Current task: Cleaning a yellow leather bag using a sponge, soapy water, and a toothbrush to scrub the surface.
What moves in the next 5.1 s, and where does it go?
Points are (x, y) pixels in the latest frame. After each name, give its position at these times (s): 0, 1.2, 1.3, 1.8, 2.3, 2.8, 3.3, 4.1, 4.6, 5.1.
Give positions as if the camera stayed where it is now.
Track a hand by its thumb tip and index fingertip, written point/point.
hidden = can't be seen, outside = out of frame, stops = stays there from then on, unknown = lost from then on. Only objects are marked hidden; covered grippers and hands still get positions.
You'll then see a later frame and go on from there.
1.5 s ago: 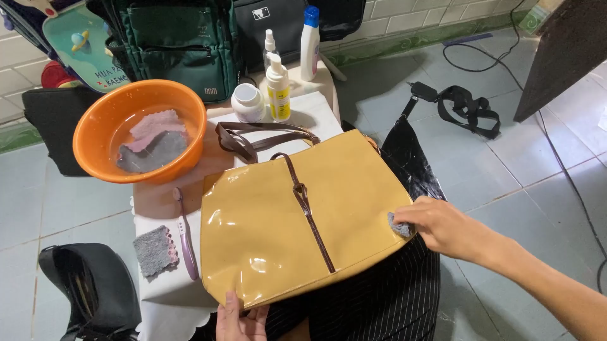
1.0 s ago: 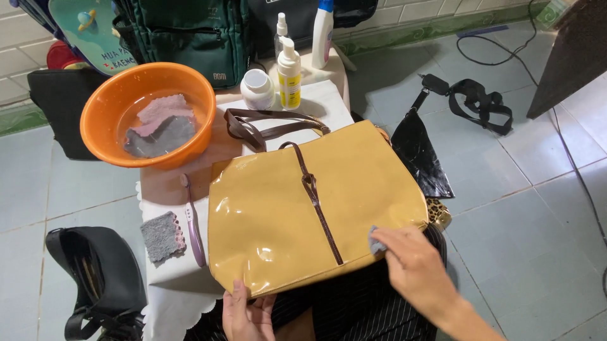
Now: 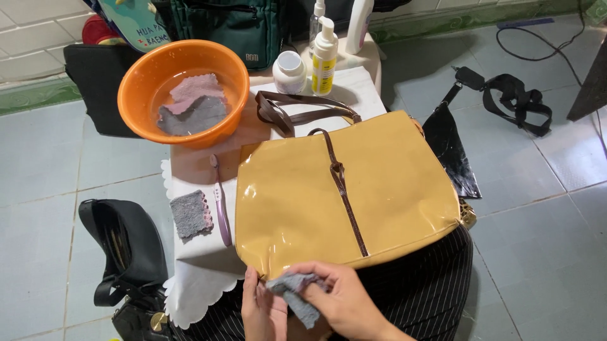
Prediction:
grey and pink cleaning cloth: (296, 294) (191, 99) (195, 101) (203, 103) (195, 93) (197, 92) (177, 75) (199, 93) (203, 99) (194, 80)
yellow leather bag: (343, 194) (322, 166) stops
left hand: (251, 273)/(268, 253) (176, 84)/(176, 72) (184, 95)/(181, 84) (195, 93)/(194, 99) (188, 96)/(190, 94) (184, 86)/(189, 82) (166, 62)/(171, 65) (193, 94)/(187, 73) (180, 85)/(184, 81) (170, 71)/(177, 72)
right hand: (298, 288)/(285, 279) (193, 74)/(185, 70) (203, 89)/(199, 86) (195, 90)/(209, 97) (193, 86)/(201, 95) (185, 86)/(195, 85) (183, 54)/(159, 27) (190, 71)/(196, 77) (223, 96)/(213, 88) (216, 60)/(200, 64)

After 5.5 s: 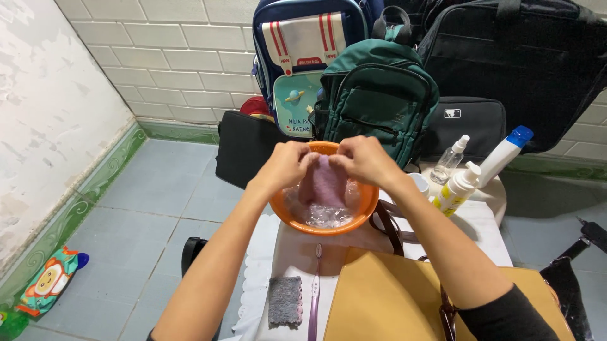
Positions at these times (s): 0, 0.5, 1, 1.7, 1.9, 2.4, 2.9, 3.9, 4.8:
grey and pink cleaning cloth: (324, 180) (323, 196) (327, 158) (322, 188) (323, 163) (319, 191) (321, 177) (326, 185) (319, 184)
left hand: (315, 156)/(313, 163) (308, 176)/(308, 177) (311, 138)/(312, 142) (311, 172)/(310, 174) (304, 148)/(308, 147) (309, 184)/(310, 183) (307, 159)/(305, 166) (319, 161)/(325, 154) (322, 161)/(326, 149)
right hand: (335, 161)/(339, 162) (335, 175)/(337, 179) (349, 129)/(343, 133) (330, 170)/(324, 167) (343, 137)/(336, 135) (327, 180)/(327, 180) (336, 157)/(333, 156) (336, 169)/(330, 160) (323, 188)/(317, 162)

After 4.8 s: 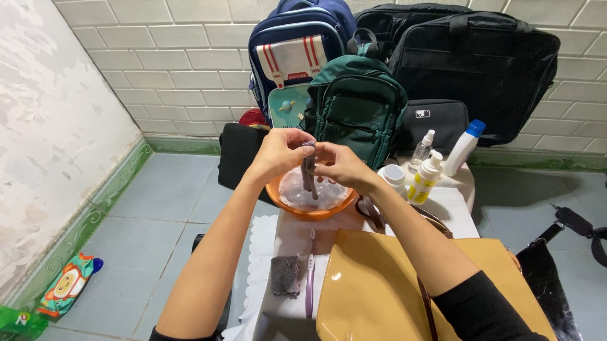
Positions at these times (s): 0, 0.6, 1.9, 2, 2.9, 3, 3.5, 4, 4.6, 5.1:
grey and pink cleaning cloth: (309, 170) (312, 171) (309, 161) (309, 162) (313, 164) (313, 165) (317, 173) (312, 173) (312, 157) (312, 168)
left hand: (311, 150)/(314, 141) (314, 152)/(321, 142) (314, 136)/(316, 127) (306, 136)/(308, 129) (316, 174)/(316, 173) (315, 174)/(315, 176) (311, 178)/(314, 188) (313, 183)/(315, 184) (310, 164)/(308, 176) (312, 168)/(314, 171)
right hand: (313, 174)/(307, 153) (305, 171)/(305, 166) (307, 175)/(307, 165) (310, 178)/(309, 167) (321, 161)/(321, 151) (325, 162)/(326, 155) (326, 183)/(316, 157) (322, 163)/(320, 169) (327, 164)/(311, 142) (316, 166)/(320, 163)

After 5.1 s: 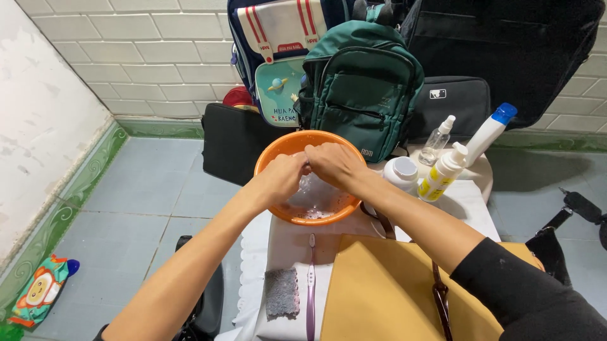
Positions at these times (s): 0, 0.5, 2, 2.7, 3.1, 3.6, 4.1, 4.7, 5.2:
grey and pink cleaning cloth: (306, 167) (312, 160) (320, 153) (261, 133) (234, 124) (314, 293) outside outside outside
left hand: (306, 167)/(308, 170) (314, 156)/(312, 165) (303, 141)/(307, 137) (270, 146)/(283, 158) (214, 141)/(247, 154) (317, 308)/(323, 317) outside outside outside
right hand: (310, 163)/(314, 160) (318, 155)/(321, 151) (316, 165)/(330, 178) (405, 112)/(388, 88) (448, 117)/(430, 85) (384, 299)/(365, 259) outside outside outside

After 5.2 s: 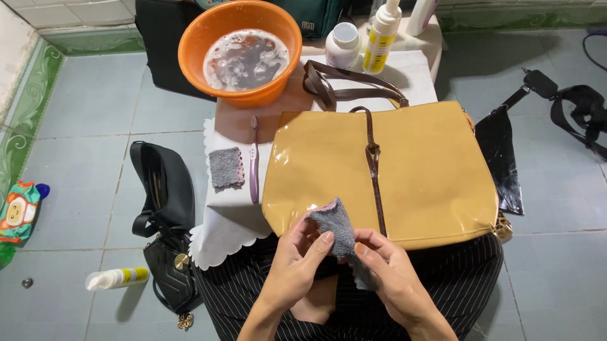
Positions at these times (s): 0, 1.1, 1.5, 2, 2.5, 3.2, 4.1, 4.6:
grey and pink cleaning cloth: (337, 232) (324, 241) (328, 245) (343, 238) (360, 248) (344, 235) (320, 237) (338, 239)
left hand: (331, 240)/(335, 213) (343, 252)/(330, 220) (350, 270)/(342, 224) (315, 228)/(316, 213) (309, 242)/(315, 196) (330, 235)/(327, 220) (309, 235)/(314, 227) (316, 237)/(319, 206)
right hand: (358, 250)/(342, 241) (344, 243)/(334, 230) (341, 250)/(328, 238) (374, 224)/(353, 212) (381, 254)/(372, 229) (366, 225)/(360, 206) (334, 241)/(328, 190) (346, 223)/(333, 216)

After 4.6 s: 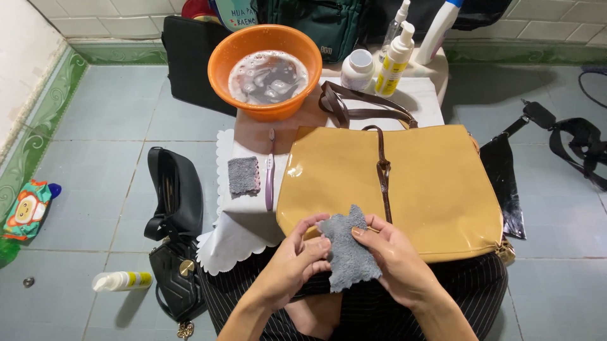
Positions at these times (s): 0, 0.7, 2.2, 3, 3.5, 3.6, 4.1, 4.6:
grey and pink cleaning cloth: (348, 249) (346, 272) (316, 221) (316, 206) (311, 201) (339, 181) (365, 223) (350, 142)
left hand: (328, 246)/(330, 217) (317, 271)/(331, 258) (299, 252)/(293, 233) (293, 251)/(293, 234) (298, 250)/(297, 235) (298, 248)/(298, 235) (293, 247)/(294, 237) (293, 244)/(295, 236)
right hand: (356, 234)/(343, 227) (364, 267)/(345, 245) (320, 241)/(301, 207) (309, 243)/(310, 191) (303, 237)/(305, 188) (327, 203)/(341, 165) (334, 263)/(367, 210) (312, 153)/(358, 133)

